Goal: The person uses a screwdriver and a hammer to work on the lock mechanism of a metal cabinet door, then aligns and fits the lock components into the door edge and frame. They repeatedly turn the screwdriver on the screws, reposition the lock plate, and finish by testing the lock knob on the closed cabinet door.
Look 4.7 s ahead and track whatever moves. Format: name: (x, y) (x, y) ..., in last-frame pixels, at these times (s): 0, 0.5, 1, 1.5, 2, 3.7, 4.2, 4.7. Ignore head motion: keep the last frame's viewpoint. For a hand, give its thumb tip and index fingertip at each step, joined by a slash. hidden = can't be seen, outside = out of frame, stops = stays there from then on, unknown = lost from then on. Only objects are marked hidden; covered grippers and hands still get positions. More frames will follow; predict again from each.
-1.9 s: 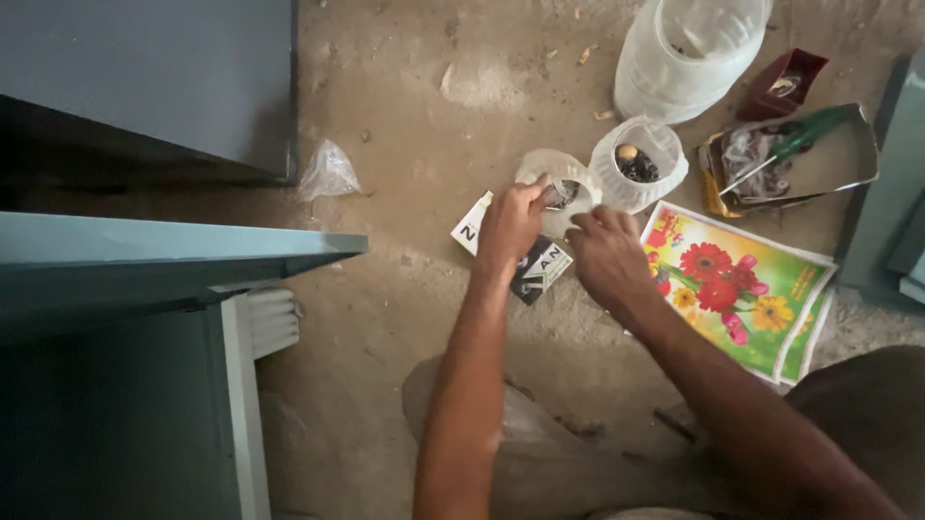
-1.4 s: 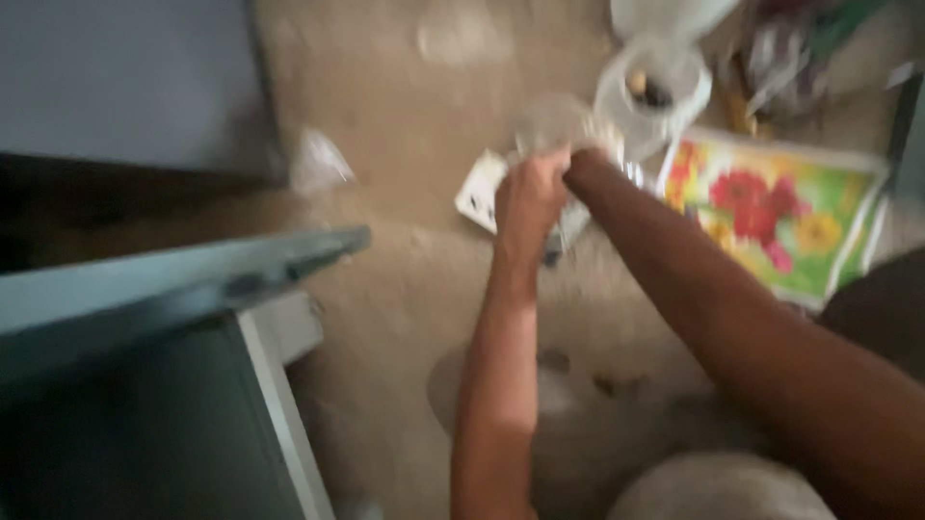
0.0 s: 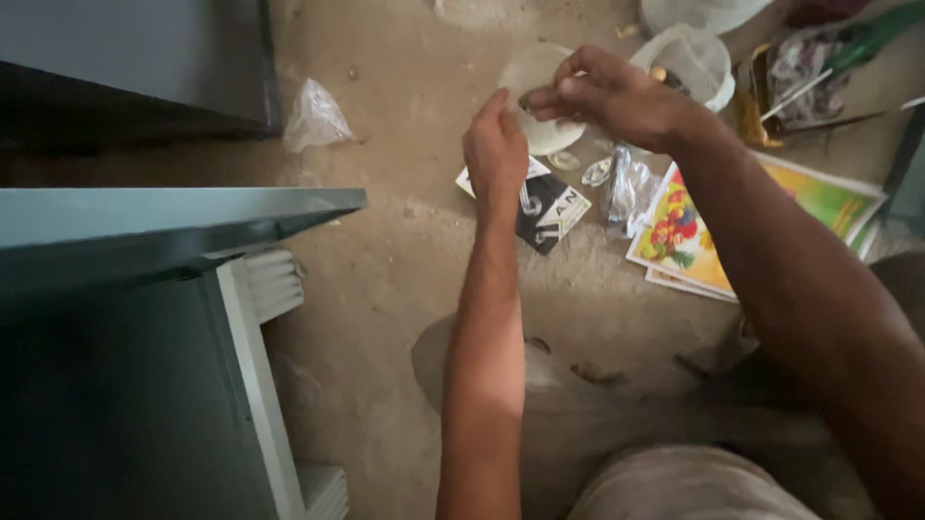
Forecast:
left hand: (506, 87)/(504, 60) (521, 127)/(526, 97) (567, 96)/(570, 68) (415, 94)/(416, 86) (489, 186)/(513, 170) outside outside unknown
right hand: (558, 78)/(549, 83) (595, 50)/(563, 60) (643, 27)/(542, 66) outside/(547, 44) (534, 210)/(528, 173) unknown

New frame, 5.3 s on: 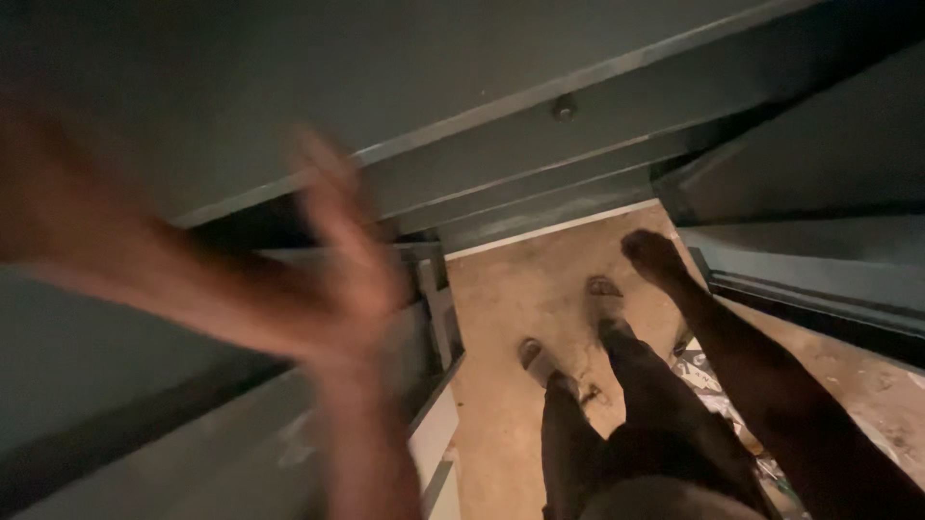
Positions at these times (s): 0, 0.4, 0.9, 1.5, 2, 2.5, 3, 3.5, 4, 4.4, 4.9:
left hand: (333, 203)/(221, 198) (541, 366)/(539, 350) (562, 285)/(568, 273) outside unknown
right hand: (620, 236)/(625, 240) (612, 152)/(623, 152) (608, 251)/(611, 252) outside unknown

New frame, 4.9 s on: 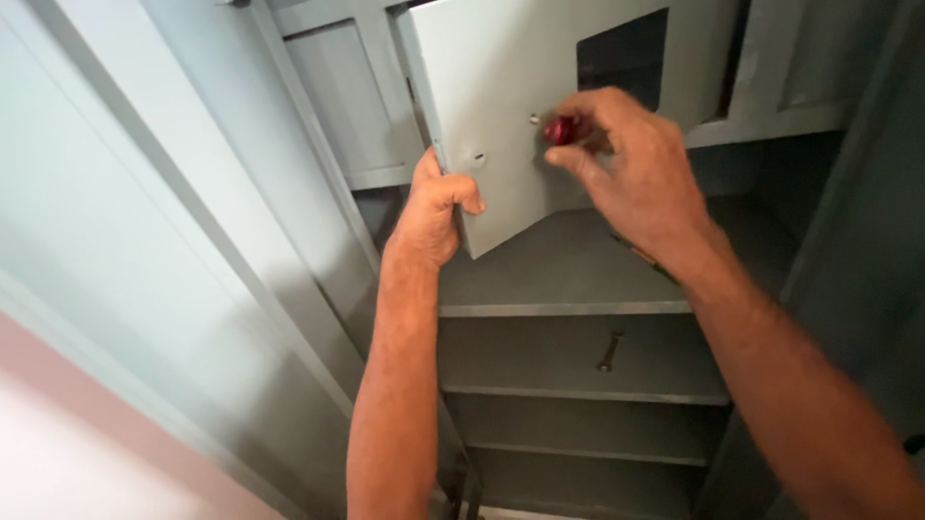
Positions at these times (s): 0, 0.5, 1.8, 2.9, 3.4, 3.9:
small grey metal locker door: (538, 101) (555, 93) (527, 99) (507, 133) (519, 161) (538, 151)
red round knob: (561, 130) (560, 125) (570, 106) (558, 113) (567, 114) (574, 108)
left hand: (473, 199)/(482, 146) (492, 195)/(497, 147) (493, 195)/(503, 151) (487, 196)/(488, 150) (496, 193)/(498, 148) (517, 191)/(518, 146)
right hand: (552, 163)/(561, 116) (555, 148)/(561, 106) (548, 124)/(571, 107) (560, 97)/(566, 99) (584, 104)/(592, 112) (581, 108)/(588, 93)

